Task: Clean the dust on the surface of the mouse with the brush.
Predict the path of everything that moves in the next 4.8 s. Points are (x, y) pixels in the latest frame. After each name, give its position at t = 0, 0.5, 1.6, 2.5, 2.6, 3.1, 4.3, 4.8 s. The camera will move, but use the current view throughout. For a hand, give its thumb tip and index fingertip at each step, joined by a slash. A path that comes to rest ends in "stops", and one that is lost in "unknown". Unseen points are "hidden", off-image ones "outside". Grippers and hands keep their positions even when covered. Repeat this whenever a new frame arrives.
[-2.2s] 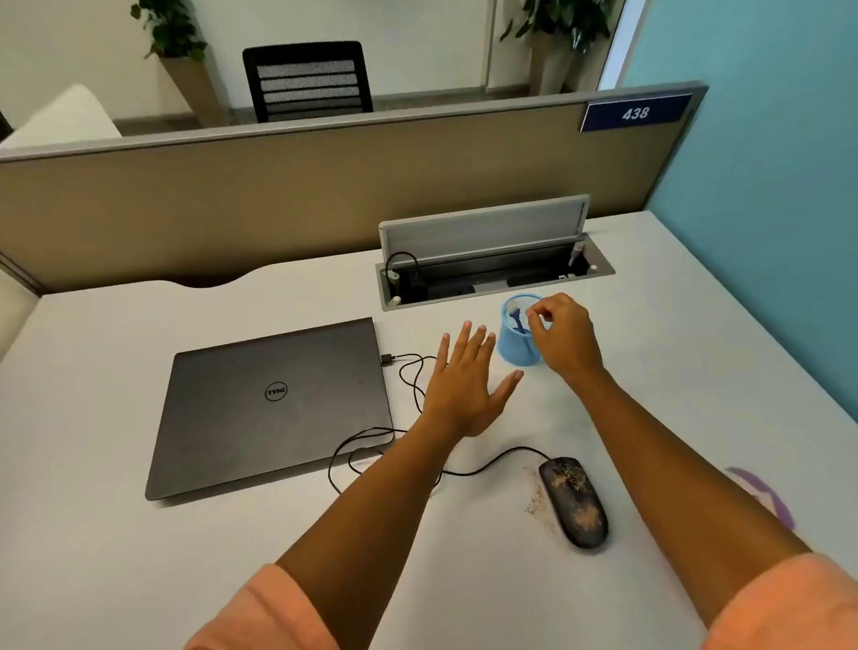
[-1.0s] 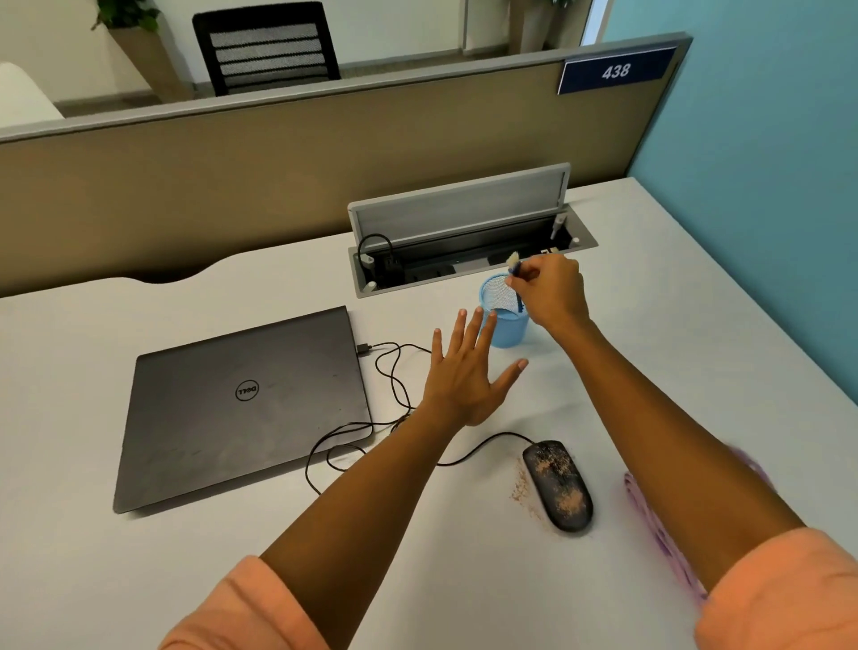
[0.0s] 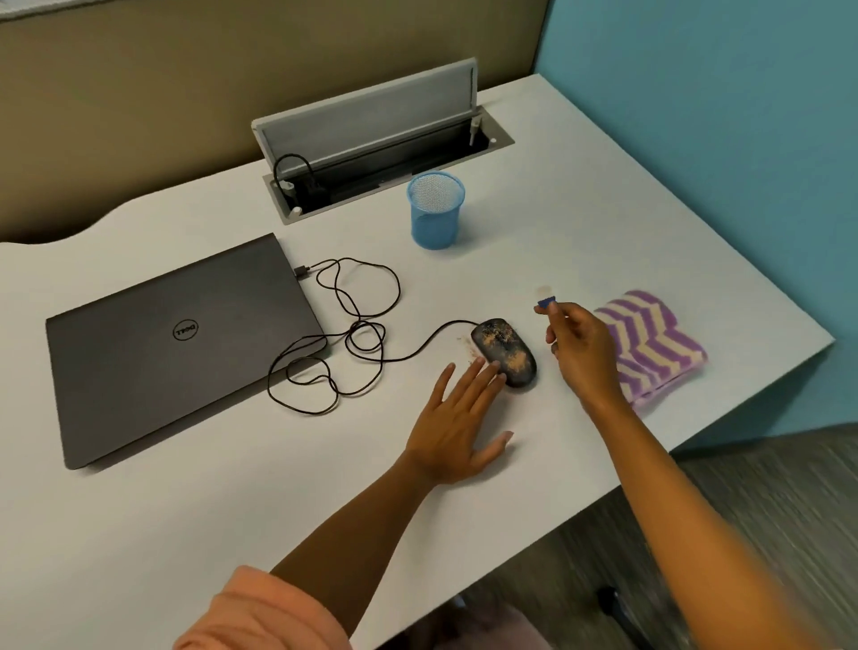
small blue brush: (552, 316) (566, 326) (537, 347) (521, 344) (511, 323) (511, 327) (519, 318) (530, 329)
left hand: (511, 428)/(499, 371) (508, 424)/(492, 373) (509, 424)/(492, 386) (507, 422)/(490, 380) (507, 422)/(492, 376) (487, 416)/(469, 365) (455, 412)/(423, 356) (455, 410)/(417, 354)
right hand: (556, 304)/(539, 311) (563, 325)/(563, 326) (539, 354)/(526, 341) (519, 345)/(504, 336) (513, 330)/(500, 318) (509, 334)/(498, 324) (519, 318)/(514, 311) (533, 324)/(527, 322)

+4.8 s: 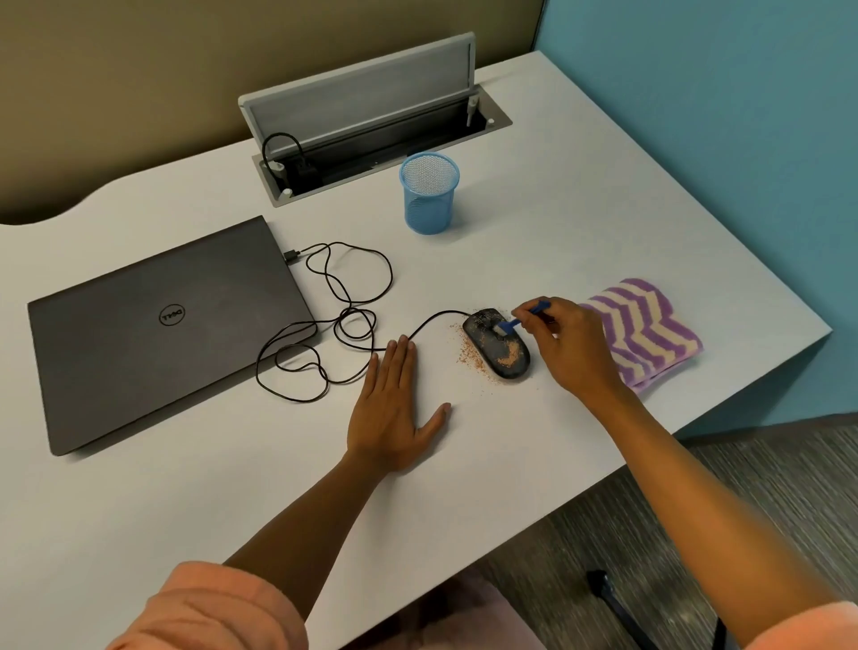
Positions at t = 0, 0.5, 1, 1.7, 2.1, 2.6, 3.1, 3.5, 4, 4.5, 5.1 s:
small blue brush: (523, 316) (537, 339) (535, 386) (529, 376) (528, 379) (520, 382) (551, 366) (565, 372) (549, 357) (546, 371) (527, 327)
right hand: (526, 312)/(520, 309) (540, 332)/(531, 331) (540, 395)/(529, 380) (530, 385)/(518, 370) (527, 386)/(517, 371) (520, 389)/(511, 375) (554, 373)/(548, 358) (564, 375)/(559, 358) (553, 363)/(546, 348) (549, 373)/(539, 362) (527, 315)/(522, 318)

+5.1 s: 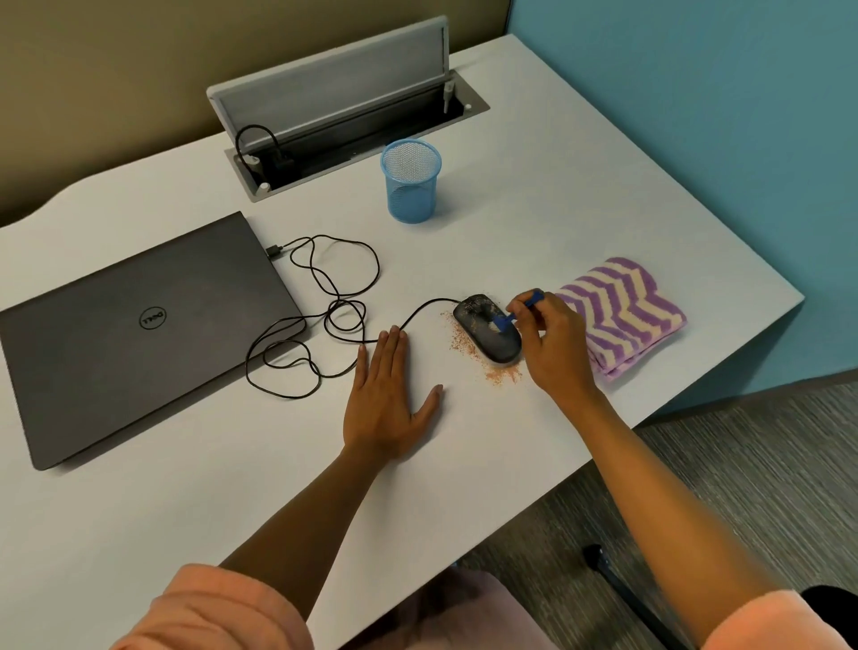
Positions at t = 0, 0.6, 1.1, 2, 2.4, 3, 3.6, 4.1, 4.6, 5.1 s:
small blue brush: (517, 310) (505, 289) (513, 296) (520, 302) (524, 304) (538, 319) (529, 356) (532, 354) (516, 337) (527, 362)
left hand: (438, 381)/(400, 331) (437, 381)/(399, 330) (437, 381)/(399, 330) (437, 379)/(399, 329) (498, 375)/(451, 315) (502, 360)/(449, 293) (487, 380)/(475, 345) (483, 384)/(480, 340) (471, 376)/(467, 333) (474, 376)/(464, 331)
right hand: (518, 298)/(512, 301) (510, 281)/(506, 283) (512, 283)/(509, 290) (518, 287)/(514, 291) (530, 296)/(519, 300) (540, 324)/(528, 317) (529, 361)/(519, 343) (539, 369)/(526, 349) (526, 351)/(514, 334) (529, 370)/(517, 355)

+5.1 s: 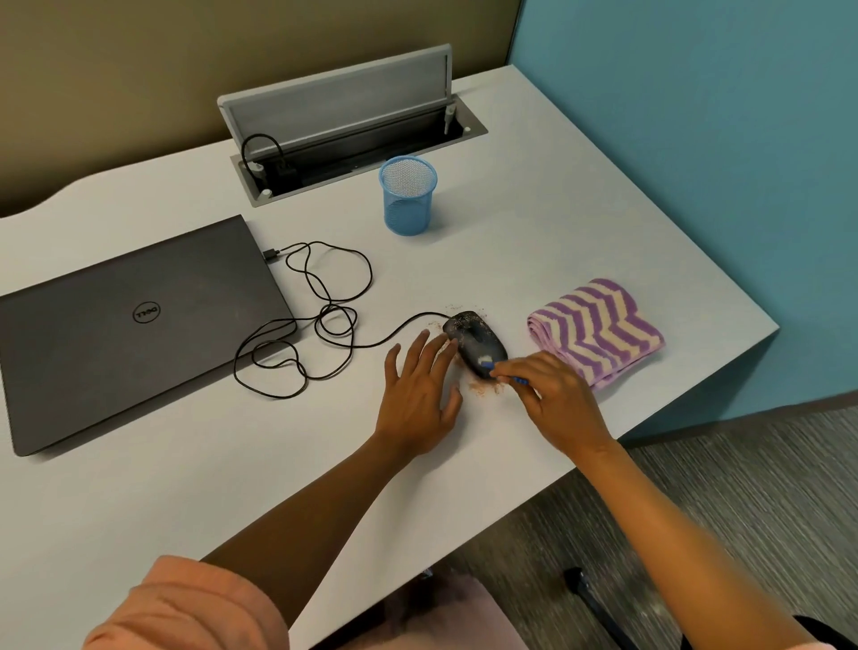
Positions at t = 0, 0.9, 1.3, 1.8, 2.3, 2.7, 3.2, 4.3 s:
small blue brush: (508, 374) (523, 332) (533, 318) (509, 303) (511, 293) (510, 291) (499, 290) (480, 291)
left hand: (457, 385)/(451, 341) (487, 406)/(479, 360) (489, 412)/(478, 359) stops
right hand: (510, 381)/(499, 366) (530, 321)/(526, 320) (536, 309)/(531, 308) (515, 291)/(510, 294) (513, 282)/(509, 284) (509, 284)/(505, 286) (500, 280)/(497, 281) (479, 276)/(478, 279)

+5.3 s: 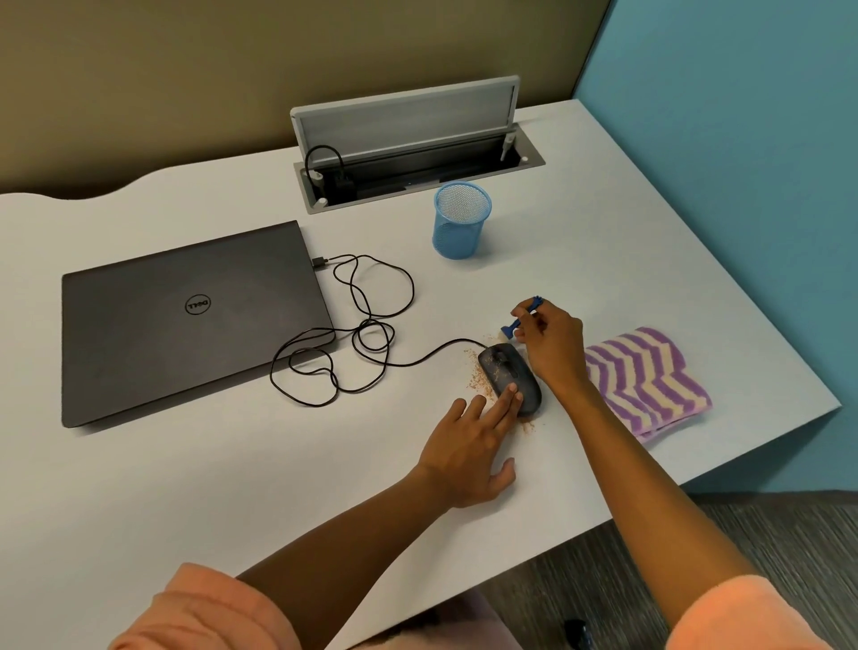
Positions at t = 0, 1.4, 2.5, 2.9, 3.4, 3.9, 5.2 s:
small blue brush: (521, 319) (500, 336) (517, 344) (520, 352) (513, 363) (525, 371) (546, 371)
left hand: (520, 456)/(518, 390) (525, 459)/(519, 388) (528, 464)/(521, 389) (508, 458)/(506, 394) (469, 400)/(458, 354) (464, 422)/(463, 378) (485, 449)/(499, 393)
right hand: (525, 307)/(520, 311) (498, 327)/(494, 327) (516, 338)/(514, 336) (519, 347)/(518, 343) (513, 358)/(514, 349) (522, 367)/(518, 359) (547, 362)/(545, 372)

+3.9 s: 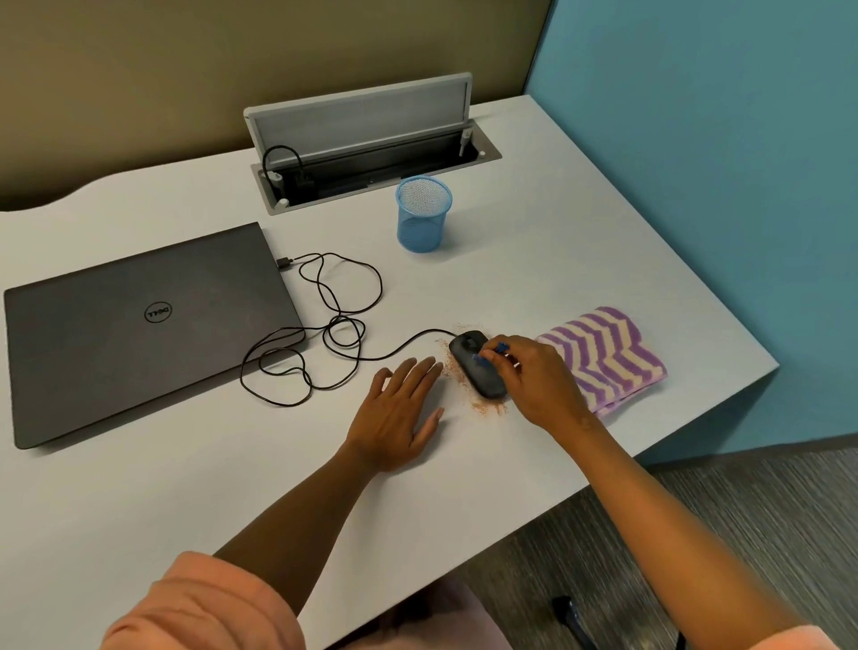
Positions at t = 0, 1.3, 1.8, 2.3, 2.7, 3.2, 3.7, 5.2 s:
small blue brush: (493, 354) (514, 352) (514, 360) (508, 353) (496, 332) (478, 322) (489, 320) (497, 323)
left hand: (439, 409)/(435, 367) (461, 433)/(471, 378) (461, 434)/(473, 379) (458, 434)/(468, 383) stops
right hand: (490, 350)/(487, 343) (513, 344)/(513, 353) (512, 349)/(508, 355) (507, 351)/(497, 356) (490, 324)/(487, 328) (479, 309)/(478, 313) (490, 303)/(491, 308) (503, 309)/(500, 318)

